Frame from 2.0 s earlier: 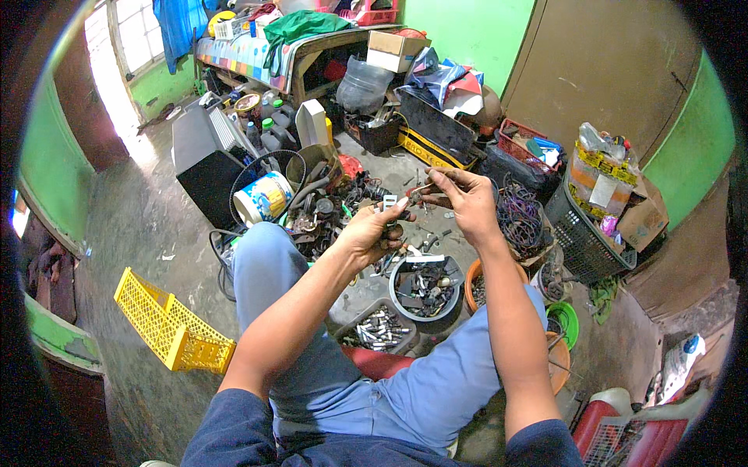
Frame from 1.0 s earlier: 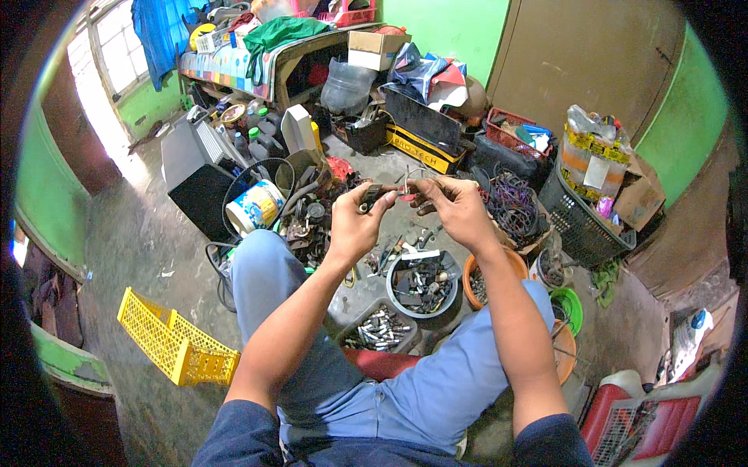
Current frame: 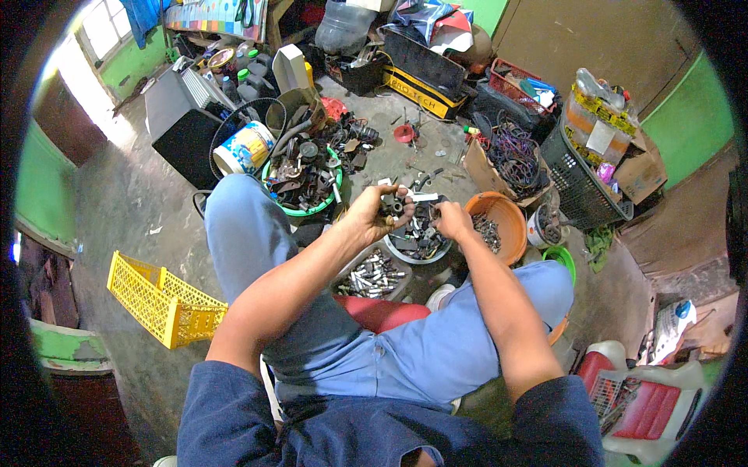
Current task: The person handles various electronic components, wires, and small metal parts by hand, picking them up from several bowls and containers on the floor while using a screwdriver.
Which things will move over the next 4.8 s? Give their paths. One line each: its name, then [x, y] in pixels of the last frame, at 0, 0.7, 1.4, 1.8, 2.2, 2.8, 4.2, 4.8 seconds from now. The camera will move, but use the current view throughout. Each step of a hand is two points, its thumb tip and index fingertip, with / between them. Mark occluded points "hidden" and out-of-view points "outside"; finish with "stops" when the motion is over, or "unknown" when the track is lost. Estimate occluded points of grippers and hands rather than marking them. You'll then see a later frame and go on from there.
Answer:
white slotted plate: [375, 156] [381, 171] [376, 159] [395, 164] [449, 177] [494, 213] [511, 231] [517, 237]
handful of small metal parts: [393, 207] [387, 189] [382, 182] [398, 187] [446, 203] [489, 233] [503, 249] [503, 249]
left hand: [393, 184]/[404, 190] [373, 155]/[400, 161] [362, 148]/[393, 154] [389, 151]/[420, 165] [454, 182]/[469, 187] [500, 216]/[499, 225] [508, 238]/[519, 241] [514, 241]/[519, 244]
right hand: [434, 222]/[437, 208] [416, 164]/[412, 156] [406, 179]/[407, 166] [447, 166]/[453, 156] [524, 199]/[529, 193] [545, 253]/[549, 249] [548, 249]/[551, 247] [523, 234]/[524, 234]

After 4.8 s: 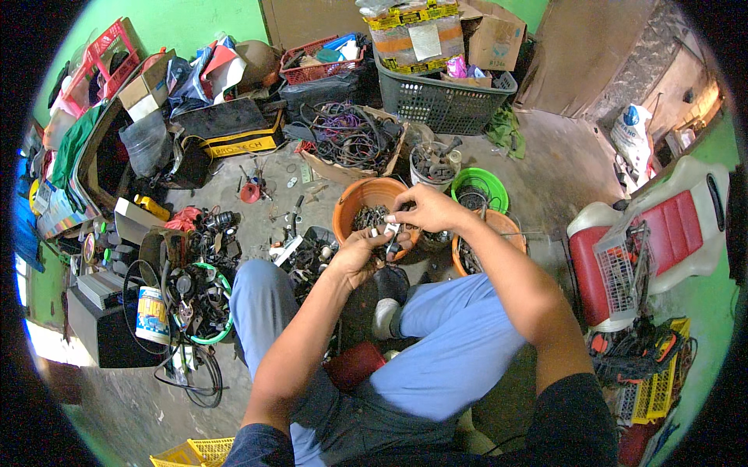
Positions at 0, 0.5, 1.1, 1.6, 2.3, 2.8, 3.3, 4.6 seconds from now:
white slotted plate: [390, 224] [400, 190] [403, 171] [397, 167] hidden hidden hidden hidden
handful of small metal parts: [385, 246] [369, 239] [356, 219] [344, 211] [312, 198] [242, 229] [202, 262] hidden
left hand: [389, 230]/[398, 227] [367, 223]/[378, 220] [345, 199]/[356, 204] [340, 197]/[350, 193] [302, 182]/[313, 186] [231, 210]/[240, 209] [182, 250]/[200, 234] [207, 262]/[201, 249]
right hand: [391, 218]/[396, 214] [413, 176]/[414, 179] [408, 166]/[411, 161] [406, 162]/[411, 158] [307, 128]/[312, 126] [241, 227]/[237, 210] [204, 253]/[199, 235] [207, 219]/[205, 219]

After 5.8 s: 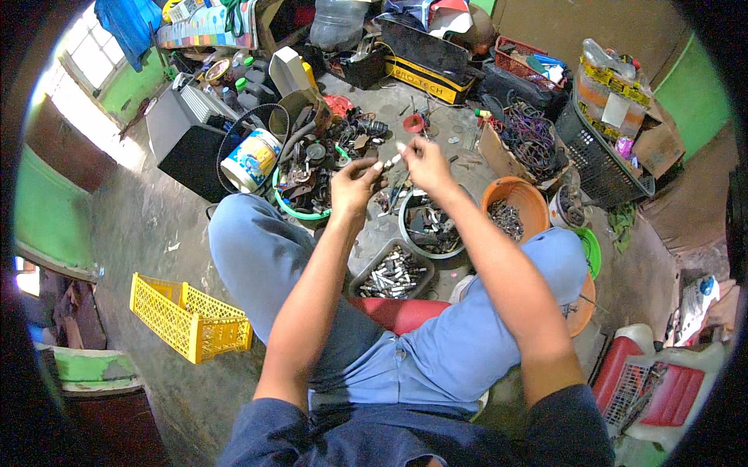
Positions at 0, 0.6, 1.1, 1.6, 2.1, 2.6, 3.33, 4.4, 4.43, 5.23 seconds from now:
spark plug: [383, 166] [384, 257] hidden hidden hidden hidden hidden hidden hidden hidden
spark plug: [397, 158] [402, 258] hidden hidden hidden hidden hidden hidden hidden hidden
bunch of scrap parts with metal rod: [395, 190] [395, 190] [395, 190] [395, 190] [395, 190] [395, 190] [395, 190] [405, 190] [405, 190] [393, 167]
black rubber hose piece: hidden [436, 170] [436, 170] [436, 170] [436, 170] [436, 170] [436, 170] [422, 175] [422, 176] [405, 147]
left hand: [380, 166]/[377, 164] [387, 260]/[383, 256] [397, 240]/[395, 239] [403, 237]/[399, 237] [409, 243]/[410, 244] [398, 237]/[400, 240] [372, 215]/[379, 218] [393, 195]/[390, 197] [393, 194]/[391, 197] [380, 175]/[393, 170]
right hand: [397, 150]/[402, 159] [407, 256]/[408, 260] [410, 228]/[410, 230] [408, 235]/[407, 233] [452, 241]/[452, 237] [444, 226]/[441, 222] [454, 169]/[452, 173] [410, 184]/[418, 199] [410, 185]/[416, 200] [402, 158]/[400, 173]

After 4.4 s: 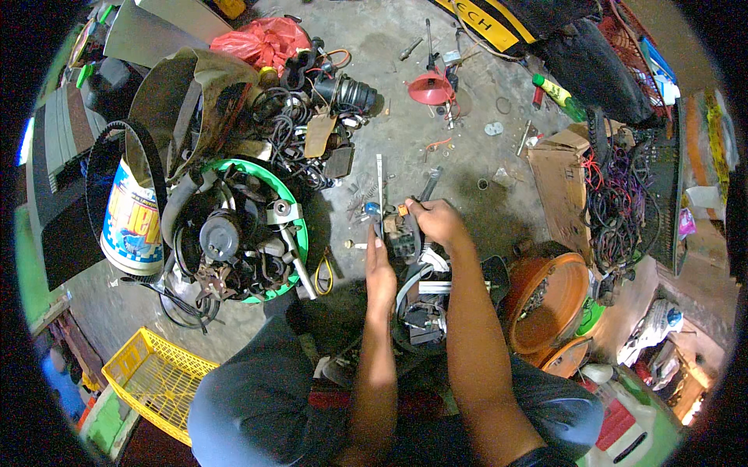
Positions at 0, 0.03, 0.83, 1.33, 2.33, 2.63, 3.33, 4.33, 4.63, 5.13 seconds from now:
bunch of scrap parts with metal rod: [399, 231] [400, 232] [386, 238] [350, 358] [499, 438] [453, 345] [383, 347] [463, 443] [471, 426] [471, 465]
black rubber hose piece: [429, 187] [429, 188] [413, 177] [415, 299] hidden hidden hidden hidden hidden hidden
left hand: [378, 240]/[371, 224] [379, 239]/[373, 224] [357, 224]/[382, 210] [302, 262]/[351, 239] [385, 359]/[565, 337] [262, 228]/[459, 168] [247, 237]/[404, 189] [447, 372]/[541, 356] [464, 360]/[531, 341] [440, 357]/[518, 332]
right hand: [407, 202]/[415, 219] [406, 203]/[413, 221] [403, 201]/[395, 212] [397, 373]/[373, 316] unknown

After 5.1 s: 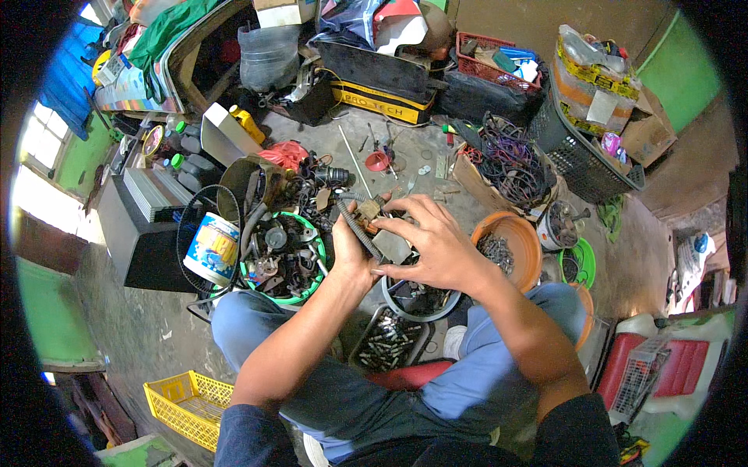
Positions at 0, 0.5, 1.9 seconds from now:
bunch of scrap parts with metal rod: [376, 231] [357, 218] [351, 214]
left hand: [356, 202]/[388, 194] [332, 198]/[358, 188] [324, 198]/[348, 180]
right hand: [386, 268]/[382, 222] [383, 244]/[374, 211] [386, 235]/[391, 213]

